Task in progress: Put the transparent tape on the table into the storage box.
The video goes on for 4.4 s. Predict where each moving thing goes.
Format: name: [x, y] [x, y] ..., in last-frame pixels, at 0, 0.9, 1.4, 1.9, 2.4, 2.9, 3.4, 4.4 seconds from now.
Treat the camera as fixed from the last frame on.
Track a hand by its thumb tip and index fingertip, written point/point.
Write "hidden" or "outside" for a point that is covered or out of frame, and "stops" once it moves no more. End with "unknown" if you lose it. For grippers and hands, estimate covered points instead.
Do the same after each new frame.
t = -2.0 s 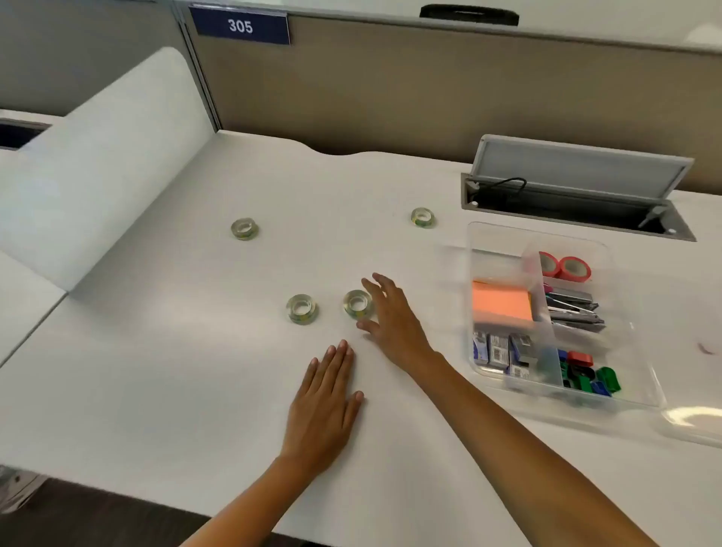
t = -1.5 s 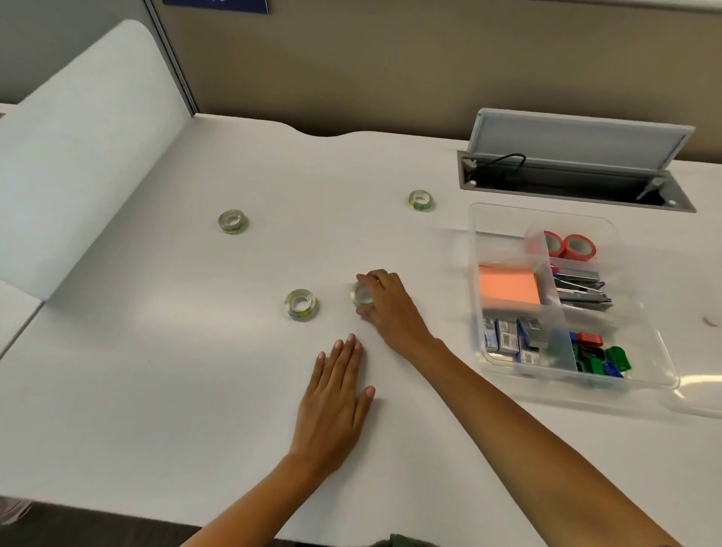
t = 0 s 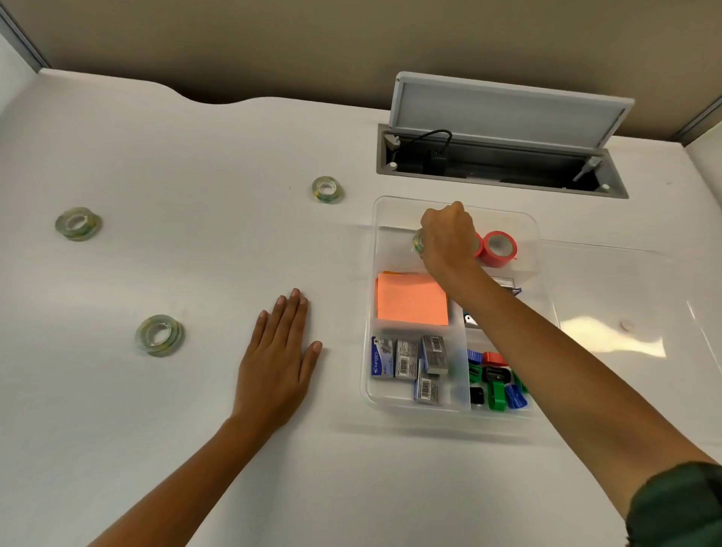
transparent tape roll: [327, 189] [327, 189] [322, 188] [406, 187] [392, 234] [390, 236] stops
left hand: [314, 340]/[299, 299] [298, 323]/[278, 282] [297, 323]/[276, 282] [294, 324]/[277, 283] [295, 323]/[279, 282] [295, 323]/[278, 283] [273, 332]/[273, 301] [90, 386]/[77, 339]
right hand: [431, 233]/[438, 222] [330, 199]/[328, 162] [324, 200]/[320, 175] [387, 204]/[412, 173] [379, 248]/[399, 224] [394, 233]/[401, 226] [393, 246]/[399, 238] [126, 369]/[149, 308]

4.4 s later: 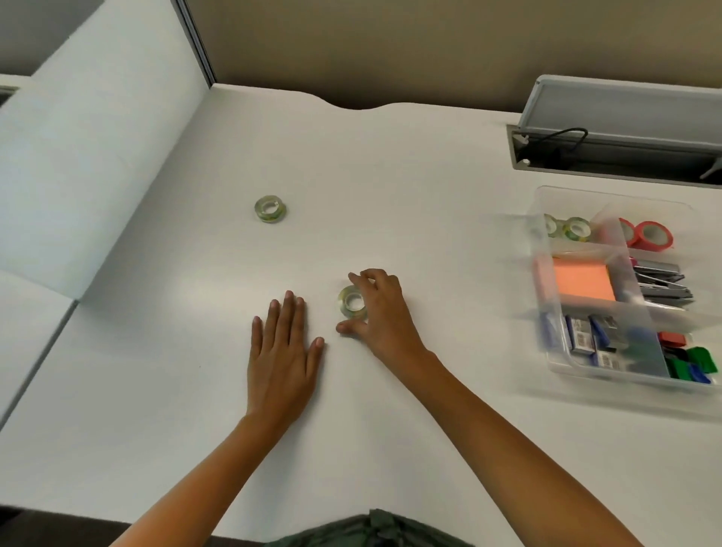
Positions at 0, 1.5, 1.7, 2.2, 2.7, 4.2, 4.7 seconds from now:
transparent tape roll: [354, 301] [646, 219] [613, 207] [551, 223] [541, 225] stops
left hand: [315, 338]/[294, 300] [507, 305]/[477, 264] [503, 306]/[477, 268] [506, 303]/[478, 267] [504, 302]/[476, 267] [304, 302]/[281, 267] [301, 301]/[277, 266]
right hand: [337, 327]/[351, 277] [628, 229]/[650, 198] [595, 212]/[614, 195] [542, 231]/[563, 217] [555, 228]/[548, 223] [281, 226]/[271, 186] [280, 221]/[266, 202]

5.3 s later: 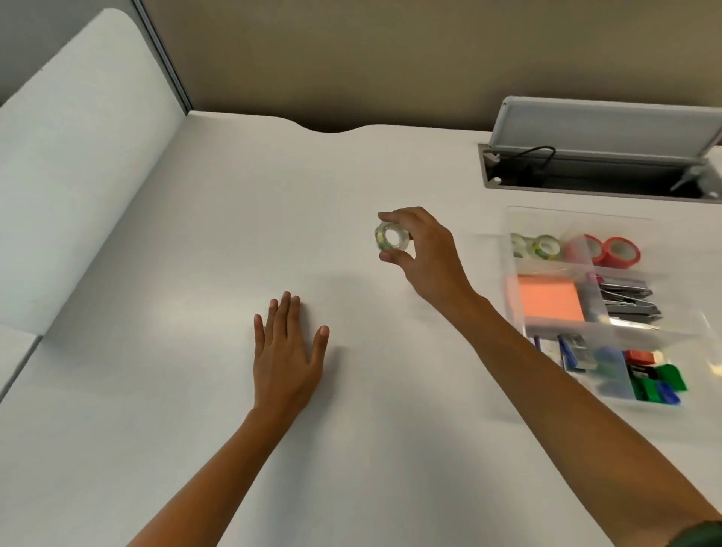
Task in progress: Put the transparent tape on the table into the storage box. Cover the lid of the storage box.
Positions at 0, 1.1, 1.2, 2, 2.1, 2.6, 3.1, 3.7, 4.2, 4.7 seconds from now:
transparent tape roll: [391, 237] [584, 218] [573, 221] [550, 251] [550, 251] [547, 251] [552, 248] stops
left hand: [327, 329]/[298, 296] [454, 325]/[427, 289] [454, 325]/[427, 288] [455, 323]/[428, 286] [454, 323]/[428, 287] [454, 323]/[428, 288] [455, 322]/[429, 287] [478, 324]/[465, 297] [581, 354]/[556, 315] [695, 399]/[668, 360]
right hand: [390, 257]/[388, 219] [571, 228]/[590, 201] [558, 236]/[570, 209] [557, 259]/[548, 245] [557, 257]/[550, 248] [556, 249]/[546, 247] [567, 247]/[551, 241] [683, 279]/[682, 264] outside outside

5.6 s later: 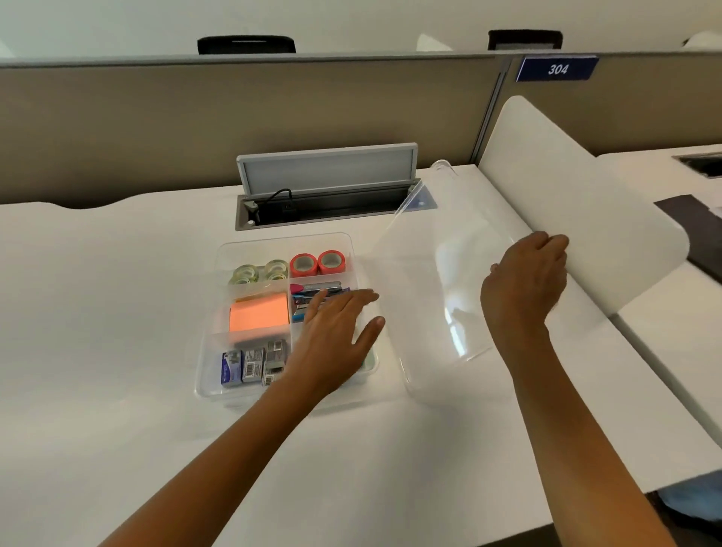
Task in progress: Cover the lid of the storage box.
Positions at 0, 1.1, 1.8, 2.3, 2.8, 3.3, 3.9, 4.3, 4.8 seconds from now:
clear plastic box lid: [451, 276] [338, 274] [286, 297] [284, 302] [284, 303] [284, 304] [281, 308] [288, 314] [293, 320]
left hand: [383, 312]/[378, 287] [289, 279]/[288, 268] [200, 307]/[203, 300] [203, 303]/[192, 295] [198, 373]/[196, 380] [197, 377]/[204, 383] [193, 301]/[196, 310] [218, 245]/[219, 257] [223, 247]/[217, 255]
right hand: [503, 266]/[538, 241] [390, 280]/[398, 269] [370, 341]/[375, 338] [361, 350]/[370, 347] [361, 368]/[372, 358] [363, 364]/[370, 362] [348, 284]/[356, 282] [328, 227]/[334, 233] [328, 235]/[333, 242]

